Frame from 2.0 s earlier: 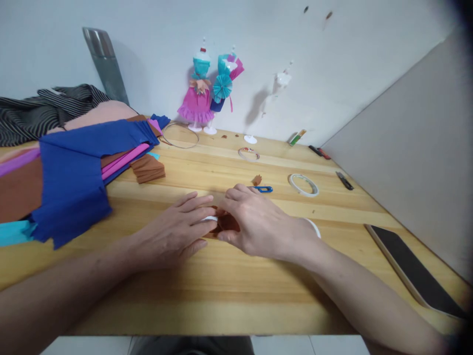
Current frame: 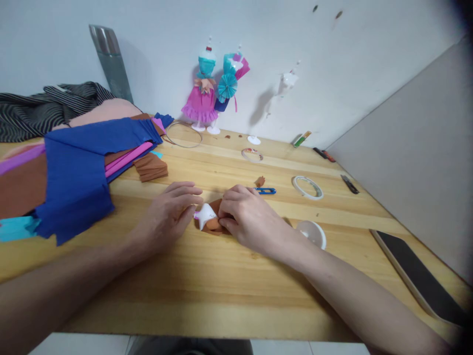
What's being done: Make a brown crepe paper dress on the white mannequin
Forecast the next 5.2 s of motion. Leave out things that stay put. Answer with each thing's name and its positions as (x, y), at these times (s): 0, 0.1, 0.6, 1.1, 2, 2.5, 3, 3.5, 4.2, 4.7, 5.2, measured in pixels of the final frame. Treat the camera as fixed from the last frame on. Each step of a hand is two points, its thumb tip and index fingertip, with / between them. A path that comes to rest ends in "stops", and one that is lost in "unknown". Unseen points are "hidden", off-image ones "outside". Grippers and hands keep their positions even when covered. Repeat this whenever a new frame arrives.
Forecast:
white mannequin with brown skirt: (225, 218) (225, 218) (223, 218) (228, 222) (245, 220) (255, 219) (251, 230) (255, 219) (242, 214) stops
rectangular brown crepe paper piece: (214, 223) (214, 223) (213, 224) (210, 234) (213, 232) (213, 232) (215, 216) (216, 222) (230, 150) (234, 154) (234, 157)
left hand: (195, 204)/(205, 206) (193, 202)/(202, 203) (192, 202)/(200, 207) (191, 204)/(199, 206) (181, 192)/(189, 191) (189, 185)/(190, 183) (208, 197)/(221, 192) (215, 187)/(208, 191) (205, 128)/(198, 134) (208, 130)/(216, 132) (226, 161)/(222, 148)
right hand: (221, 215)/(224, 224) (221, 216)/(222, 223) (222, 216)/(220, 221) (218, 227)/(217, 219) unknown

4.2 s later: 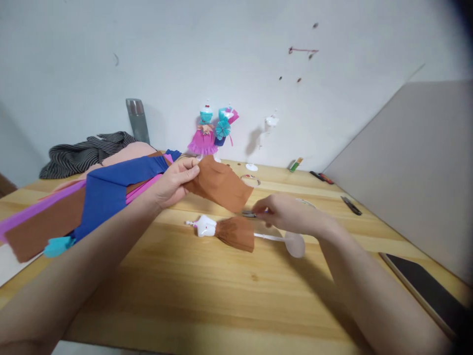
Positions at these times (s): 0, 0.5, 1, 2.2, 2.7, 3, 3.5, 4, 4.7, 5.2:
white mannequin with brown skirt: (236, 233) (236, 233) (236, 233) (236, 233) (237, 232) (275, 205) (231, 206) (220, 222) (239, 195) (238, 201)
rectangular brown crepe paper piece: (219, 183) (224, 185) (226, 186) (220, 186) (195, 159) (200, 176) (205, 217) (198, 229) (194, 211) (187, 211)
left hand: (204, 168)/(200, 171) (206, 168)/(213, 168) (221, 189)/(219, 178) (213, 181)/(215, 178) (184, 164)/(188, 164) (191, 176)/(193, 178) (193, 235)/(198, 236) (190, 247)/(193, 252) (184, 209)/(179, 213) (178, 206)/(172, 209)

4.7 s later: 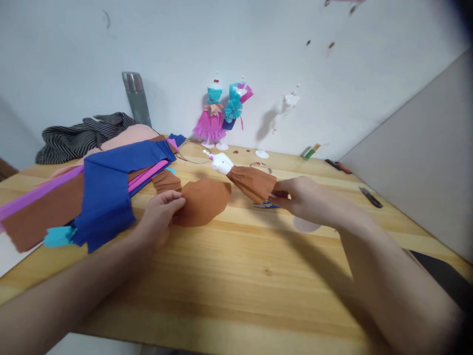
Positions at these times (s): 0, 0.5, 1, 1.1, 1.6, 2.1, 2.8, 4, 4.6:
white mannequin with brown skirt: (253, 183) (251, 190) (243, 214) (243, 208) (248, 166) (254, 176) (253, 177) (297, 136) (297, 136)
rectangular brown crepe paper piece: (203, 201) (195, 201) (173, 189) (182, 192) (182, 197) (187, 200) (191, 204) (286, 204) (297, 151)
left hand: (191, 199)/(186, 203) (184, 195)/(178, 198) (161, 179)/(173, 171) (165, 181)/(178, 174) (170, 182)/(181, 177) (181, 187)/(181, 190) (186, 192)/(191, 184) (264, 168)/(249, 181) (285, 104)/(268, 120)
right hand: (273, 198)/(278, 205) (274, 203)/(275, 211) (271, 216)/(276, 223) (270, 213)/(274, 221) (244, 195)/(245, 195) (238, 201)/(239, 205) (259, 205)/(278, 216) (289, 214)/(315, 164) (346, 116)/(311, 138)

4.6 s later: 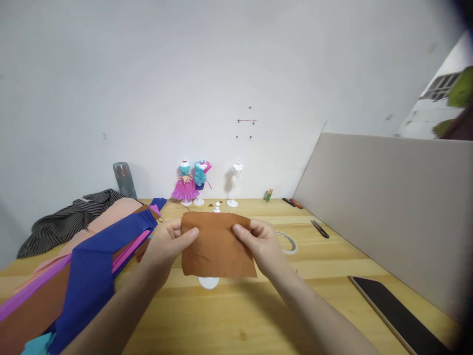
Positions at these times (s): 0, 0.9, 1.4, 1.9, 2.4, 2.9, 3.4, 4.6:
rectangular brown crepe paper piece: (217, 246) (221, 246) (220, 241) (220, 245) (220, 250) (229, 276) (199, 247) (216, 259)
left hand: (202, 229)/(206, 221) (200, 230)/(202, 218) (199, 228)/(207, 218) (202, 236)/(204, 226) (202, 239)/(204, 227) (208, 291)/(215, 246) (193, 231)/(193, 228) (202, 233)/(209, 236)
right hand: (233, 226)/(229, 231) (241, 225)/(238, 223) (240, 223)/(236, 226) (242, 227)/(240, 225) (239, 228)/(238, 228) (234, 255)/(229, 257) (252, 252)/(229, 238) (240, 237)/(252, 246)

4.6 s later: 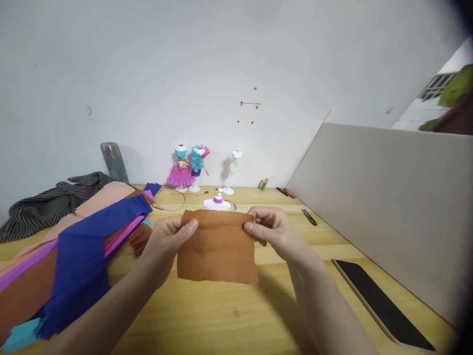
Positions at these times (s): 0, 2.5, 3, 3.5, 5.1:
rectangular brown crepe paper piece: (217, 247) (224, 240) (220, 239) (222, 247) (217, 231)
right hand: (244, 225)/(254, 234) (243, 222)/(245, 224) (242, 220)/(247, 223) (247, 225)/(247, 223) (249, 215)/(245, 218)

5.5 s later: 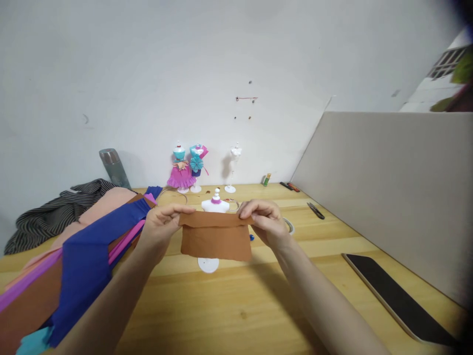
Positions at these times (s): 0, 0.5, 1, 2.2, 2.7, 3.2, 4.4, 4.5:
rectangular brown crepe paper piece: (216, 236) (218, 231) (217, 231) (218, 238) (216, 231) (214, 218) stops
left hand: (190, 213)/(193, 210) (194, 216)/(198, 203) (200, 221)/(199, 204) (190, 223)/(192, 217) (191, 220)/(195, 209) (196, 211)/(197, 199) (193, 212)/(197, 208) (194, 211)/(197, 209)
right hand: (249, 216)/(244, 218) (248, 216)/(246, 219) (247, 231)/(237, 208) (247, 217)/(246, 215) (244, 221)/(243, 219) (238, 214)/(233, 196) (235, 214)/(232, 213) (236, 214)/(233, 212)

